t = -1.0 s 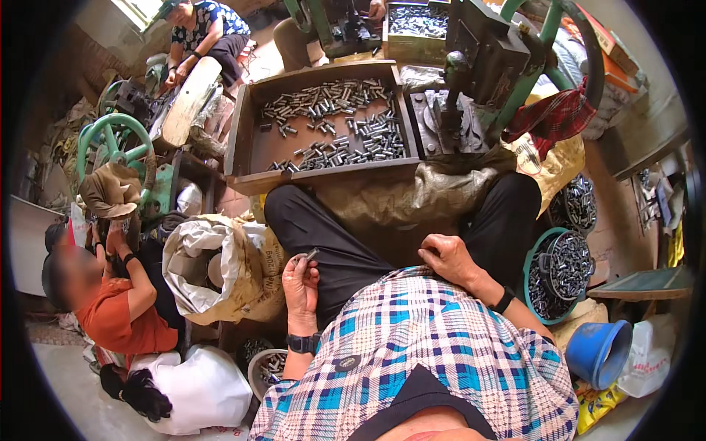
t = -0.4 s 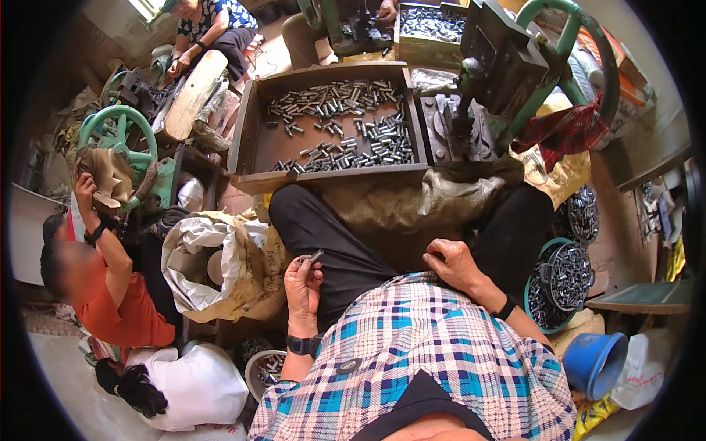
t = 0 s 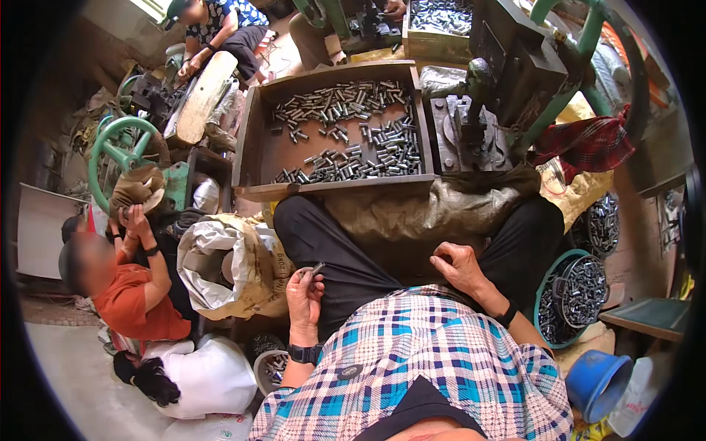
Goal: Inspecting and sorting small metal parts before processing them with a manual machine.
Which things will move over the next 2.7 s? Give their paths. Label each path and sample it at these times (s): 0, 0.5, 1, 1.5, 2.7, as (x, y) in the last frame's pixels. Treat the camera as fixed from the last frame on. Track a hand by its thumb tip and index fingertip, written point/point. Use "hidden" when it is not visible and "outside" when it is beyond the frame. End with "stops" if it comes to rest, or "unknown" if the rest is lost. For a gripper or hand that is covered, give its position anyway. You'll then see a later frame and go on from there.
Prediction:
small cylindrical metal part: (317, 269) (314, 270) (312, 292) (312, 289) (327, 286)
left hand: (307, 272)/(309, 269) (306, 273)/(306, 270) (300, 299)/(300, 292) (301, 292)/(303, 286) (315, 288)/(317, 284)
right hand: (434, 259)/(439, 257) (434, 260)/(437, 260) (317, 288)/(318, 285) (319, 292)/(314, 285) (321, 291)/(320, 283)

